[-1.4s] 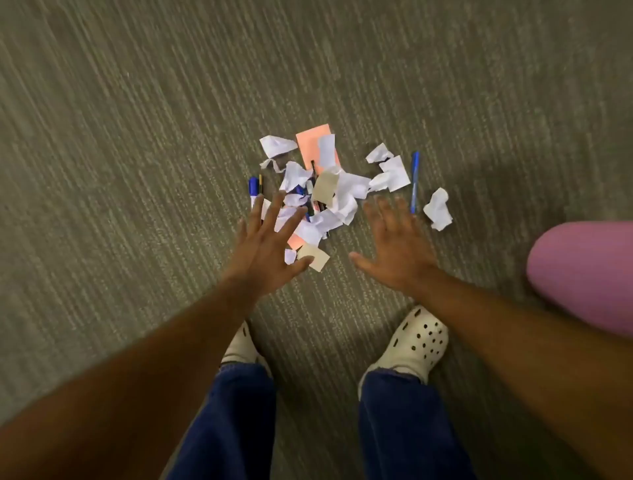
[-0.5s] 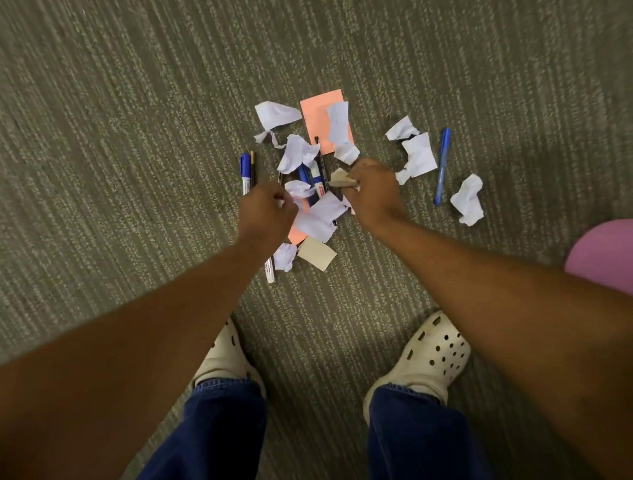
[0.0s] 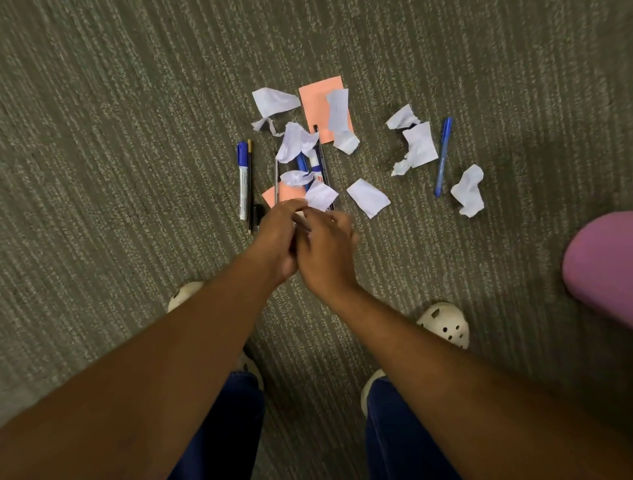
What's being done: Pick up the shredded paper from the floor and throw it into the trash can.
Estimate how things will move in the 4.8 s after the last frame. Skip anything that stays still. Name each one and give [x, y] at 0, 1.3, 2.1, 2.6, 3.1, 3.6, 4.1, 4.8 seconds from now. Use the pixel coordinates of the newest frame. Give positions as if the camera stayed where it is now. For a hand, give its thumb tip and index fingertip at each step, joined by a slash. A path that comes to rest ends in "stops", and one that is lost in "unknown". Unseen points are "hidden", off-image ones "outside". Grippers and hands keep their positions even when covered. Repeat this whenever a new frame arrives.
bunch of paper scraps: [301, 220] [301, 231] [299, 244] [342, 228] outside outside stops
bunch of white paper scraps: [417, 144] [377, 196] [363, 230] [393, 238] [628, 311] outside outside hidden
left hand: [310, 204]/[319, 210] [294, 203]/[301, 202] [293, 221]/[303, 220] [354, 201]/[365, 212] outside outside [619, 264]/[609, 266] [308, 237]/[312, 189]
right hand: [299, 228]/[296, 219] [394, 195]/[377, 189] [356, 239]/[362, 234] [411, 250]/[426, 249] outside outside outside [462, 216]/[472, 187]

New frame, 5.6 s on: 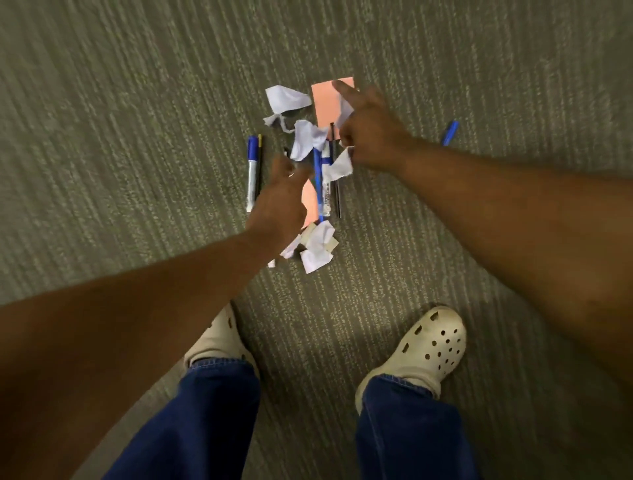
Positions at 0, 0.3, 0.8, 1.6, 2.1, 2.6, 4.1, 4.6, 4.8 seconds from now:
bunch of white paper scraps: [345, 111] [365, 120] [386, 169] outside outside hidden hidden hidden hidden
bunch of white and beige paper scraps: [315, 245] [315, 245] [315, 245] [315, 245] [315, 245] [315, 245] [291, 261] [302, 239] [291, 241]
left hand: [290, 205]/[312, 170] [290, 167]/[313, 117] [298, 157]/[288, 140] outside outside [339, 275]/[333, 262] [289, 239]/[293, 244] [320, 233]/[319, 242] [296, 229]/[295, 233]
right hand: [354, 145]/[349, 147] [355, 156]/[353, 146] [391, 177]/[395, 186] outside outside [419, 320]/[417, 304] [324, 256]/[317, 242] [306, 257]/[313, 233] [306, 261]/[301, 223]

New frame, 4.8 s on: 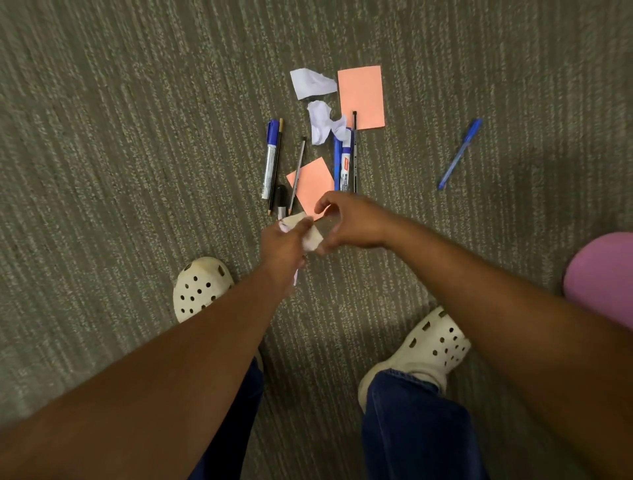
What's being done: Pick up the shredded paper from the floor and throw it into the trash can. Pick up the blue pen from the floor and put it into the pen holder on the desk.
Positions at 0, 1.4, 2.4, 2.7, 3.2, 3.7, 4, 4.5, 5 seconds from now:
bunch of white and beige paper scraps: [302, 232] [378, 280] outside outside hidden hidden hidden hidden hidden
bunch of white paper scraps: [320, 107] [566, 280] outside outside hidden hidden hidden hidden hidden
blue pen: [460, 154] [460, 154] [460, 154] [460, 154] [460, 154] [460, 154] [449, 180] [398, 233] [374, 190]
white marker with blue cap: [269, 160] [269, 160] [269, 160] [269, 160] [269, 160] [269, 160] [274, 139] [243, 160] [246, 162]
left hand: [312, 218]/[311, 223] [440, 266]/[429, 265] outside outside [405, 261]/[417, 279] [299, 189]/[305, 181] [282, 181]/[281, 164] [247, 178]/[239, 164] [313, 200]/[313, 186]
right hand: [323, 251]/[318, 213] [631, 320]/[603, 297] outside outside [443, 273]/[436, 280] [451, 148]/[472, 149] [445, 187]/[438, 194] [396, 240]/[390, 251] [371, 196]/[370, 207]

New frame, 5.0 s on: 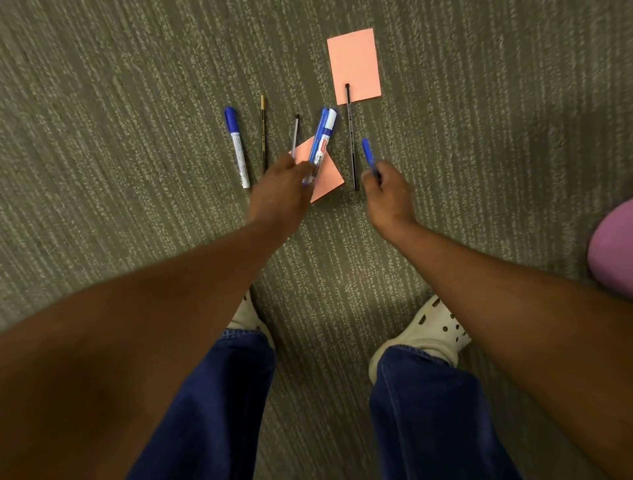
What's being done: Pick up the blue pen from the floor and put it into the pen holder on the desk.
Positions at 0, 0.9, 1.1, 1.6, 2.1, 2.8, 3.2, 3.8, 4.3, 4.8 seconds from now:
blue pen: [372, 164] [366, 162] [382, 169] outside hidden hidden hidden hidden hidden hidden
blue pen: [316, 145] [317, 132] [316, 139] hidden hidden hidden hidden hidden hidden hidden
left hand: [309, 179]/[310, 164] [319, 140]/[308, 145] [325, 135]/[322, 147] unknown
right hand: [369, 171]/[368, 182] [360, 165]/[355, 181] [380, 156]/[367, 179] unknown

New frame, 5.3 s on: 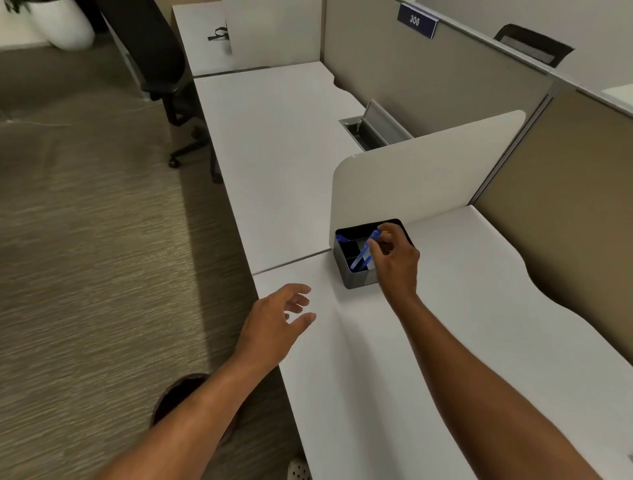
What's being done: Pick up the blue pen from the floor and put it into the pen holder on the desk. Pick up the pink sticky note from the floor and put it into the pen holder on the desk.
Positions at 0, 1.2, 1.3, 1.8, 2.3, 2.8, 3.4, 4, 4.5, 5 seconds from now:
blue pen: [366, 248] [368, 264] stops
left hand: [315, 312]/[309, 287] [165, 303]/[159, 289] [108, 335]/[101, 321] outside outside outside outside outside outside outside
right hand: [372, 241]/[376, 232] [199, 280]/[202, 267] [152, 307]/[150, 294] outside outside outside outside outside outside outside

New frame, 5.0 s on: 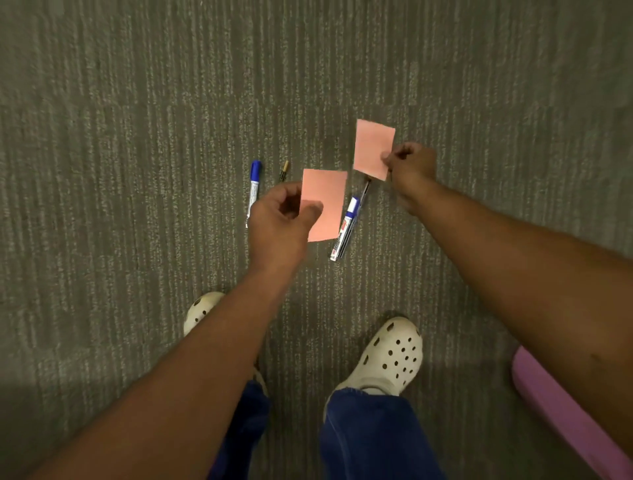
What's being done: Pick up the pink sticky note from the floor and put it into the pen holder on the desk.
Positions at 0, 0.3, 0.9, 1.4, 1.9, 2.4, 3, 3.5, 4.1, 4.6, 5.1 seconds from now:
pink sticky note: [374, 149] [451, 177] hidden hidden hidden hidden hidden hidden hidden hidden hidden
pink sticky note: [322, 204] [403, 194] hidden hidden hidden hidden hidden hidden hidden hidden hidden
left hand: [317, 206]/[309, 189] [390, 188]/[377, 165] unknown
right hand: [382, 155]/[391, 152] [466, 195]/[487, 186] unknown

